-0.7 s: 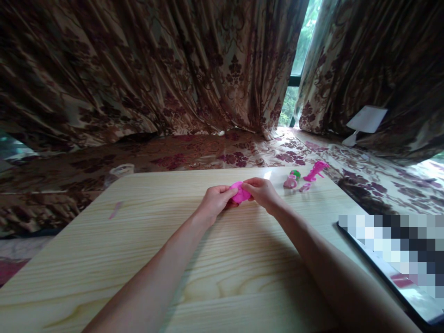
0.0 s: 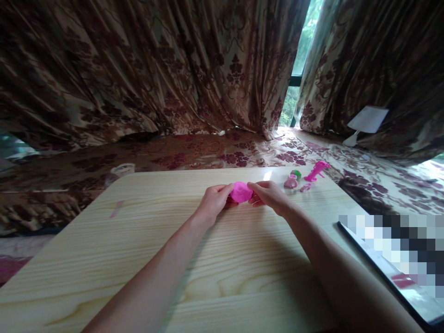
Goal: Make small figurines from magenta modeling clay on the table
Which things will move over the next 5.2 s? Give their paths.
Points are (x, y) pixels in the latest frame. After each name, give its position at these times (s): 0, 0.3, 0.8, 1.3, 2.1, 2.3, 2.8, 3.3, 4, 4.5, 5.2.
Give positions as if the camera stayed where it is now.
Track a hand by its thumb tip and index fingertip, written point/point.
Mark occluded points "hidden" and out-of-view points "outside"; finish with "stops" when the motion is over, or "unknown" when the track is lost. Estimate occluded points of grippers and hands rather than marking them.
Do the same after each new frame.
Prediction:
magenta clay figurine with a flat round top and stem: (241, 192) (242, 193) (242, 192) (240, 191) (243, 188) (296, 183) (330, 184) (306, 180) (256, 171) (243, 166) (249, 169)
left hand: (238, 185)/(238, 192) (239, 188)/(238, 195) (242, 190)/(240, 193) (236, 184)/(238, 193) (229, 181)/(233, 190) (229, 181)/(232, 188) (235, 185)/(235, 188) (236, 185)/(236, 189) (255, 191)/(253, 178) (243, 182)/(239, 174) (247, 184)/(245, 178)
right hand: (247, 184)/(247, 195) (247, 185)/(248, 194) (249, 184)/(247, 189) (256, 191)/(255, 177) (245, 197)/(251, 171) (291, 193)/(304, 166) (328, 192)/(334, 177) unknown

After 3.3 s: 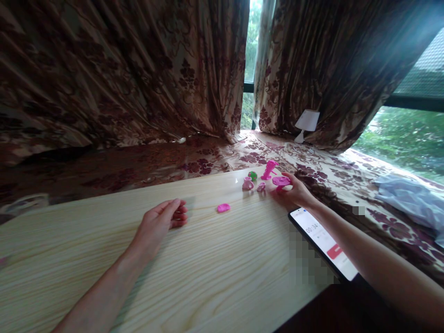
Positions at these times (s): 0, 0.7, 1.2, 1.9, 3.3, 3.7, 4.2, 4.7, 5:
magenta clay figurine with a flat round top and stem: (257, 183) (199, 185) (181, 181) (188, 184) (184, 186) (182, 187) (178, 188) (186, 189) (189, 190)
left hand: (183, 202)/(186, 205) (198, 206)/(197, 193) (182, 200)/(179, 190) (185, 202)/(186, 195) (182, 202)/(182, 196) stops

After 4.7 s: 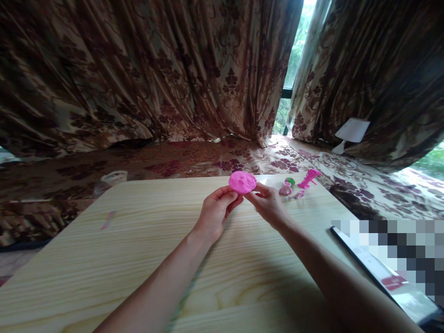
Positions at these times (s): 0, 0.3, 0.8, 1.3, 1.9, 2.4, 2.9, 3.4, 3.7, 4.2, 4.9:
magenta clay figurine with a flat round top and stem: (242, 182) (245, 184) (244, 182) (241, 184) (242, 184) (241, 184) (243, 183) (254, 183) (321, 182) (320, 188) (329, 190)
left hand: (238, 193)/(236, 188) (237, 193)/(235, 187) (236, 191)/(239, 189) (236, 195)/(235, 193) (237, 197)/(239, 194) (240, 206)/(246, 195) (246, 200)/(245, 190) (247, 199)/(244, 187) (241, 197)/(241, 193) (311, 185)/(320, 186) (330, 192)/(333, 197)
right hand: (245, 191)/(240, 188) (245, 193)/(239, 188) (244, 194)/(238, 186) (244, 192)/(239, 189) (244, 194)/(240, 191) (244, 194)/(241, 193) (245, 193)/(242, 190) (257, 190)/(252, 187) (320, 190)/(314, 188) (324, 195)/(318, 194) (323, 196)/(321, 197)

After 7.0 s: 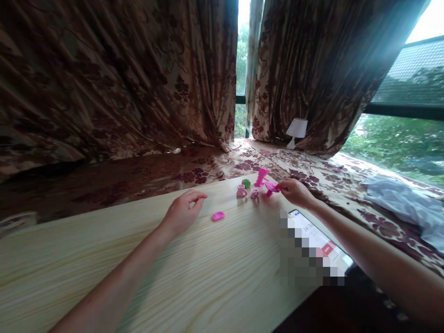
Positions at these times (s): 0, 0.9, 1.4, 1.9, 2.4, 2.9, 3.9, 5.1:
magenta clay figurine with a flat round top and stem: (271, 187) (272, 188) (273, 185) (268, 189) (167, 217) (166, 223) (164, 223) (172, 230)
left hand: (203, 200)/(209, 199) (263, 188)/(267, 186) (269, 187)/(274, 186) (254, 190)/(255, 185) (168, 230)/(173, 222) (165, 236)/(168, 232) (163, 237)/(170, 230) (163, 256)/(171, 242)
right hand: (282, 188)/(276, 189) (280, 189)/(271, 191) (278, 179)/(277, 178) (270, 182)/(267, 179) (171, 207)/(177, 201) (179, 225)/(179, 215) (168, 232)/(165, 231) (184, 243)/(178, 241)

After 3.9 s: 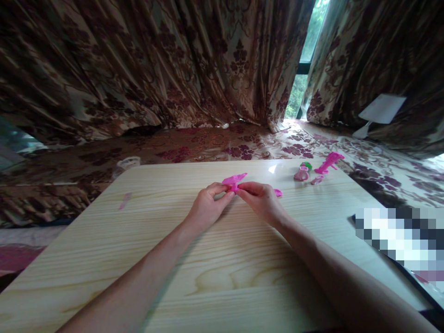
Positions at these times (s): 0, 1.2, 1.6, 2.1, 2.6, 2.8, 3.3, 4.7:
magenta clay figurine with a flat round top and stem: (234, 182) (238, 190) (238, 191) (238, 191) (235, 192) (235, 192) (235, 192) (231, 192)
left hand: (234, 194)/(237, 190) (232, 209)/(237, 200) (232, 215)/(239, 203) (232, 214)/(236, 204) (229, 211)/(234, 204) (228, 210)/(233, 207) (225, 209)/(231, 203) (225, 220)/(239, 201)
right hand: (239, 191)/(234, 189) (248, 204)/(241, 202) (250, 206)/(244, 204) (249, 210)/(243, 207) (252, 210)/(241, 204) (251, 211)/(241, 206) (249, 214)/(240, 209) (237, 191)/(230, 188)

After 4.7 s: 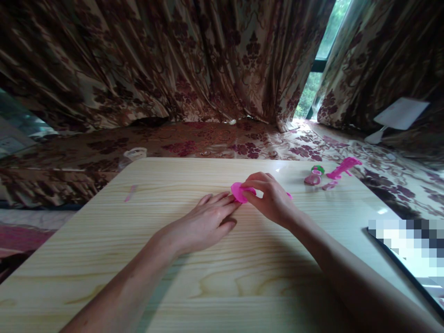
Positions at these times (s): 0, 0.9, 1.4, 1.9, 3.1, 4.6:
left hand: (234, 221)/(248, 203) (234, 218)/(246, 204) (234, 210)/(241, 207) (236, 206)/(242, 203) (237, 195)/(238, 190) (232, 201)/(237, 197)
right hand: (247, 192)/(240, 187) (267, 190)/(258, 191) (260, 218)/(249, 210) (260, 217)/(248, 210) (262, 215)/(247, 203) (257, 216)/(244, 207)

